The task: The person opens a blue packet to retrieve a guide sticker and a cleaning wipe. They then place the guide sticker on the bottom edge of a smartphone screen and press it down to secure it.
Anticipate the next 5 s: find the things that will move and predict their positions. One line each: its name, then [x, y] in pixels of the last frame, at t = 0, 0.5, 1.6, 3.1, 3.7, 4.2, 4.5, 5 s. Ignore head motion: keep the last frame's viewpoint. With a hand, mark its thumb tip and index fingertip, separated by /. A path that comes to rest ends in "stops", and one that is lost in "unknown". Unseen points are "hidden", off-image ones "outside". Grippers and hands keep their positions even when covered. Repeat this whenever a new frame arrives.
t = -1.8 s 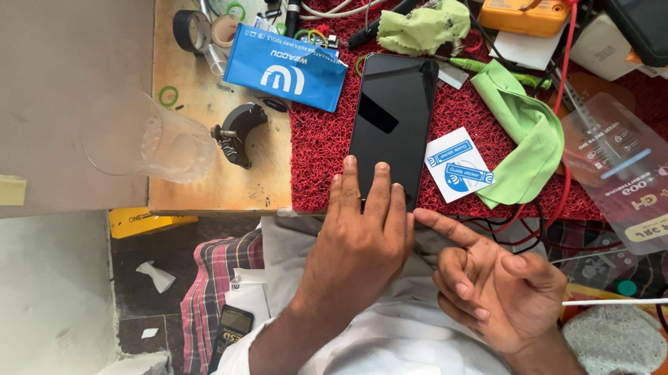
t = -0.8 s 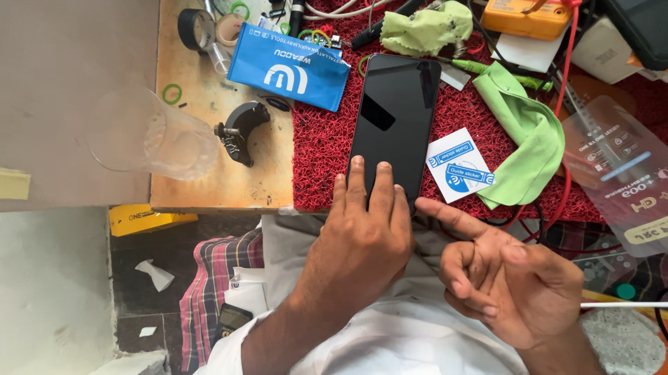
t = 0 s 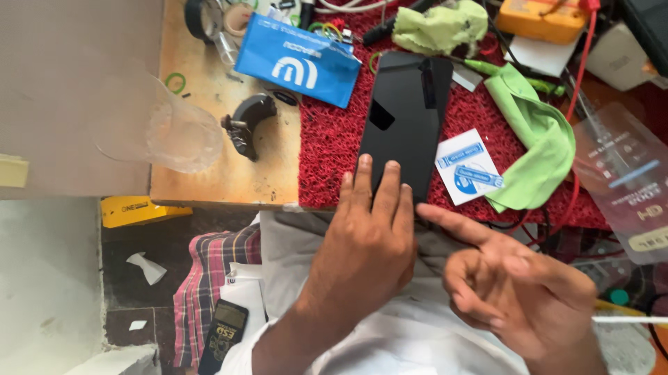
left hand: [403, 233]/[401, 184] [407, 221]/[399, 185] [394, 223]/[389, 183] [387, 208]/[404, 192] [380, 223]/[383, 200] [402, 223]/[378, 176] [389, 223]/[391, 179] [369, 211]/[392, 206]
right hand: [517, 253]/[425, 214] [517, 263]/[435, 222] [520, 250]/[418, 220] [507, 242]/[422, 214] [498, 235]/[416, 211] [491, 241]/[417, 208] [490, 234]/[422, 208] [483, 215]/[416, 209]

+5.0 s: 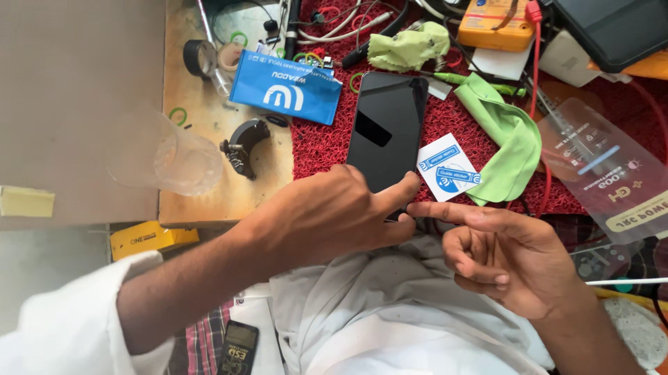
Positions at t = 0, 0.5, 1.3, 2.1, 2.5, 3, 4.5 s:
black smartphone: [385, 141] [385, 141] [385, 141] [385, 141] [385, 141] [418, 262] [364, 329]
left hand: [371, 217]/[393, 211] [374, 218]/[387, 220] [361, 215]/[370, 220] [422, 246]/[382, 185] [431, 247]/[376, 192] [345, 303]/[326, 247] [388, 325]/[379, 289]
right hand: [480, 214]/[417, 214] [452, 243]/[416, 224] [444, 209]/[453, 176] [456, 271]/[460, 242] [454, 263]/[447, 226] [481, 298]/[468, 234] [426, 312]/[428, 277]

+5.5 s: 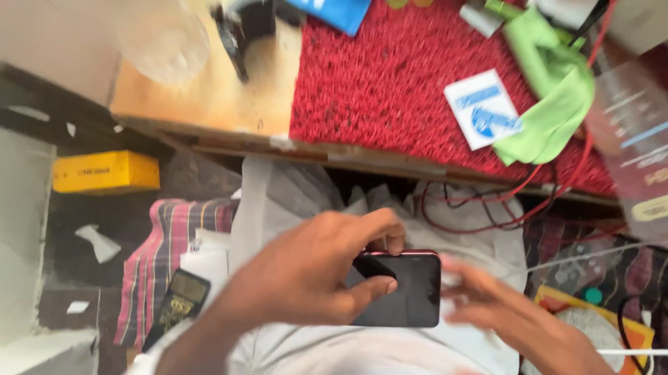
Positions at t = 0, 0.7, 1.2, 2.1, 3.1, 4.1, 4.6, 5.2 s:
black smartphone: [388, 290] [390, 113] stops
left hand: [397, 290]/[396, 248] [442, 145]/[416, 132] [432, 192]/[330, 106] [465, 201]/[368, 120] [463, 213]/[368, 133] [406, 203]/[391, 148] [400, 199]/[385, 149] [412, 195]/[384, 154]
right hand: [447, 318]/[449, 269] [666, 273]/[651, 266] outside/[652, 268] [566, 250]/[541, 242] [427, 259]/[444, 172] [520, 280]/[445, 209] [540, 255]/[442, 207] [539, 245]/[439, 201]

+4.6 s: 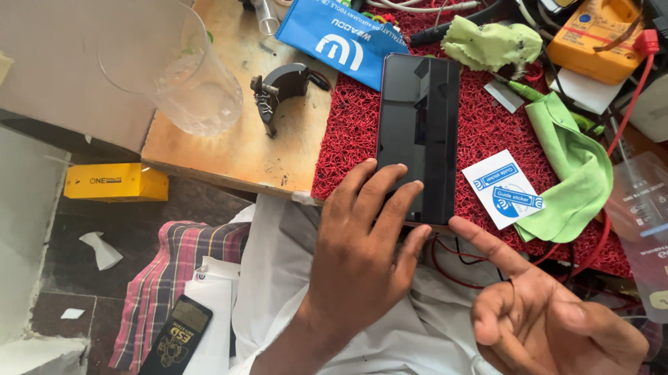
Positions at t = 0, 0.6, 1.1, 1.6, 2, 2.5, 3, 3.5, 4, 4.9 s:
left hand: [424, 231]/[413, 184] [436, 230]/[412, 188] [425, 228]/[422, 192] [423, 230]/[427, 195] [421, 234]/[423, 197] [420, 235]/[424, 198] [419, 221]/[380, 118] [435, 247]/[374, 119] [437, 229]/[372, 132] [423, 224]/[389, 129]
right hand: [563, 305]/[466, 239] [563, 294]/[463, 232] [562, 293]/[450, 233] [564, 291]/[448, 231] [556, 284]/[449, 237] [549, 285]/[453, 238] [535, 291]/[454, 239] [530, 292]/[457, 245] [529, 292]/[456, 241] [552, 286]/[461, 229]

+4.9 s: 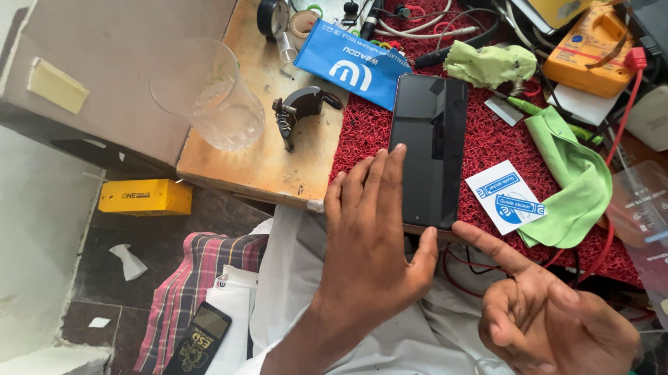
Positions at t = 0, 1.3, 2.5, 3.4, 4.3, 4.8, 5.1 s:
left hand: [430, 233]/[393, 146] [418, 226]/[423, 189] [413, 229]/[419, 194] [433, 228]/[421, 202] [431, 225]/[414, 231] [435, 223]/[415, 229] [436, 224]/[417, 226]
right hand: [560, 289]/[470, 237] [567, 281]/[456, 236] [568, 270]/[451, 234] [523, 273]/[449, 238] [527, 244]/[548, 223] [520, 232]/[537, 225] [513, 228]/[524, 218]

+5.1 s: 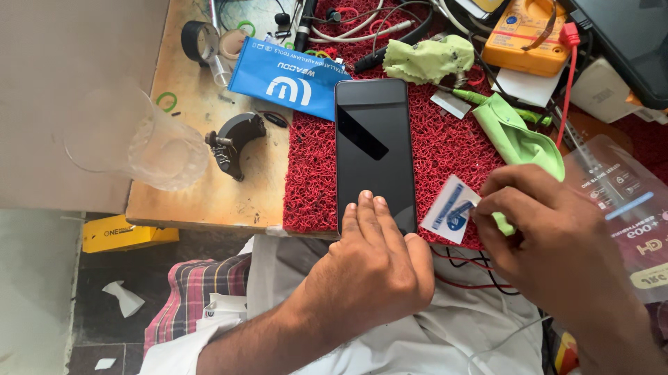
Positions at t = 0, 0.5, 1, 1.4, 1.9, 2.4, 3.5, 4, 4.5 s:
white sticker backing sheet: [451, 209] [472, 176] [464, 172] [447, 183] stops
blue guide sticker with round sticker attached: [459, 216] [485, 189] [482, 185] [500, 187] [341, 77] [291, 146] [446, 118] [447, 177] [485, 153]
left hand: [396, 232]/[377, 238] [399, 232]/[378, 237] [400, 226]/[377, 231] [393, 224]/[370, 228] [390, 230]/[372, 224] [394, 231]/[376, 215] [396, 225]/[376, 229] [401, 214]/[374, 229] [399, 218]/[373, 227]
right hand: [476, 220]/[485, 210] [504, 205]/[493, 180] [501, 213]/[485, 176] [533, 219]/[493, 163] [454, 194]/[407, 98] [443, 205]/[333, 181] [491, 150]/[480, 96] [492, 224]/[475, 176] [527, 191]/[520, 153]

